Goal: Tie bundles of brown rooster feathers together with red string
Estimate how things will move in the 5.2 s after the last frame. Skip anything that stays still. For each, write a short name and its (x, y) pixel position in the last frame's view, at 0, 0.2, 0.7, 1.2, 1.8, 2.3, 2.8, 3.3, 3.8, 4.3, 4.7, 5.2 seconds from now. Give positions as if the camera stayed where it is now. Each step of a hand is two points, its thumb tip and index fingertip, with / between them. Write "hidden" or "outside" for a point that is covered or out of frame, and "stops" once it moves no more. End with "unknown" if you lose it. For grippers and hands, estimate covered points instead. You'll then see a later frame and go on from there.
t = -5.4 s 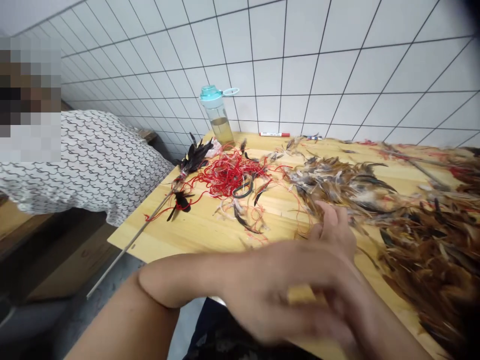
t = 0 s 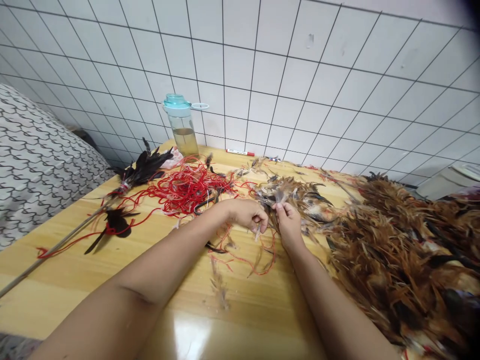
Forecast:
brown feather bundle: (281, 197) (281, 196) (274, 196) (281, 199) (278, 198) (263, 202) (262, 203) (269, 200) (260, 200) (267, 195) (261, 200) (256, 203)
left hand: (258, 235)/(264, 231) (262, 232)/(263, 225) (264, 204)/(267, 206) (272, 213)/(275, 215) (256, 248)/(256, 257) (247, 207)/(251, 209) (252, 206)/(252, 208) (254, 203)/(254, 205) (261, 212)/(254, 213) (251, 223)/(251, 218) (234, 243)/(237, 244) (247, 213)/(246, 215)
right hand: (278, 204)/(273, 208) (277, 204)/(273, 207) (276, 204)/(270, 208) (277, 204)/(273, 209) (277, 203)/(271, 208) (263, 211)/(260, 218) (259, 213)/(257, 216) (265, 209)/(264, 215) (257, 214)/(255, 220) (263, 209)/(261, 216) (260, 212)/(257, 218) (254, 215)/(253, 222)

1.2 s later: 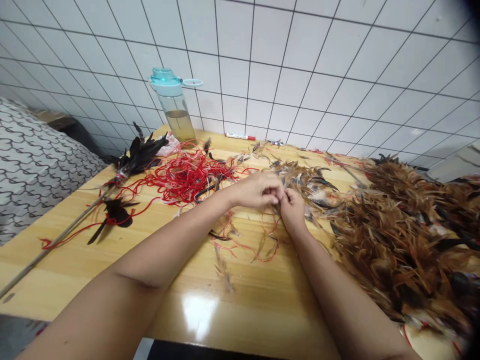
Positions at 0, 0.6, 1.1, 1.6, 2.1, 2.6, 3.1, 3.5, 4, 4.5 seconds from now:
brown feather bundle: (284, 186) (280, 185) (265, 189) (264, 190) (271, 186) (262, 187) (269, 182) (263, 188) (258, 191) (266, 188)
left hand: (274, 201)/(278, 203) (259, 236)/(259, 244) (249, 194)/(252, 196) (253, 194)/(254, 196) (255, 190)/(255, 192) (263, 200)/(256, 201) (253, 211)/(253, 207) (237, 231)/(239, 232) (249, 201)/(247, 202) (249, 193)/(251, 195)
right hand: (280, 190)/(275, 196) (279, 190)/(273, 195) (265, 199)/(262, 205) (261, 201)/(259, 204) (267, 197)/(266, 202) (258, 202)/(257, 208) (265, 197)/(263, 203) (262, 199)/(259, 206) (256, 203)/(255, 210) (263, 200)/(263, 207)

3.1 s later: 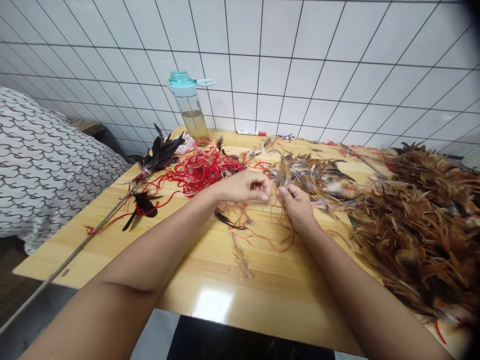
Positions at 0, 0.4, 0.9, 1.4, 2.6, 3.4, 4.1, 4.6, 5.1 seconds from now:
brown feather bundle: (283, 174) (277, 179) (272, 183) (280, 180) (309, 173) (312, 171) (312, 171) (310, 171) (299, 171)
left hand: (269, 201)/(268, 197) (253, 222)/(255, 223) (264, 193)/(262, 194) (263, 186)/(265, 187) (263, 154)/(264, 154) (280, 176)/(285, 175) (279, 180)/(283, 177) (282, 175)/(284, 177) (296, 169)/(288, 173)
right hand: (280, 188)/(277, 195) (277, 191)/(274, 198) (271, 195)/(270, 202) (277, 192)/(277, 199) (307, 178)/(300, 183) (309, 177)/(302, 182) (309, 176)/(303, 182) (309, 177)/(303, 182) (302, 179)/(299, 187)

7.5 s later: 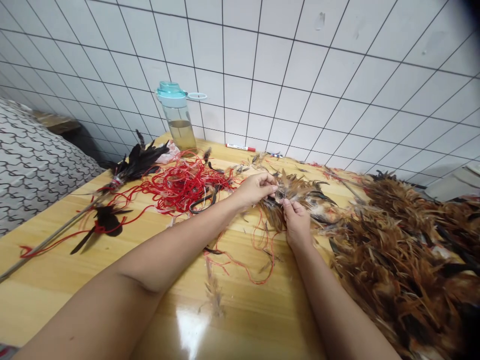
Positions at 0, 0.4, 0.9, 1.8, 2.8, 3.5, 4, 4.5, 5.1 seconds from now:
brown feather bundle: (282, 192) (282, 195) (285, 192) (283, 193) (284, 191) (282, 191) (272, 186) stops
left hand: (279, 188)/(276, 187) (279, 196)/(280, 192) (272, 196)/(278, 190) (269, 201)/(271, 200) (279, 199)/(280, 196) (281, 206)/(275, 205) (282, 192)/(275, 194) (281, 190)/(274, 192) (285, 194)/(278, 196)
right hand: (283, 199)/(279, 204) (278, 201)/(277, 205) (284, 201)/(283, 203) (285, 202)/(287, 203) (280, 202)/(279, 209) (281, 207)/(279, 217) (276, 203)/(273, 204) stops

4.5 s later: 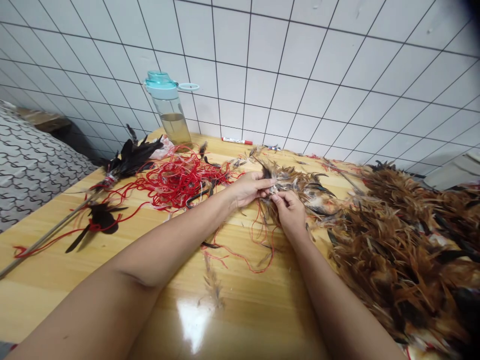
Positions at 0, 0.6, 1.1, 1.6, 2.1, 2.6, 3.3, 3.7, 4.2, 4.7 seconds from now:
brown feather bundle: (269, 177) (270, 177) (270, 177) (272, 180) (269, 176) (270, 175) (269, 172) (264, 166) (269, 174) (270, 173)
left hand: (279, 182)/(271, 185) (282, 186)/(275, 188) (281, 187)/(273, 189) (281, 194)/(275, 194) (282, 187)/(277, 189) (281, 184)/(279, 187) (285, 185)/(280, 185) (279, 174)/(273, 176) (281, 190)/(274, 191) (282, 187)/(274, 187)

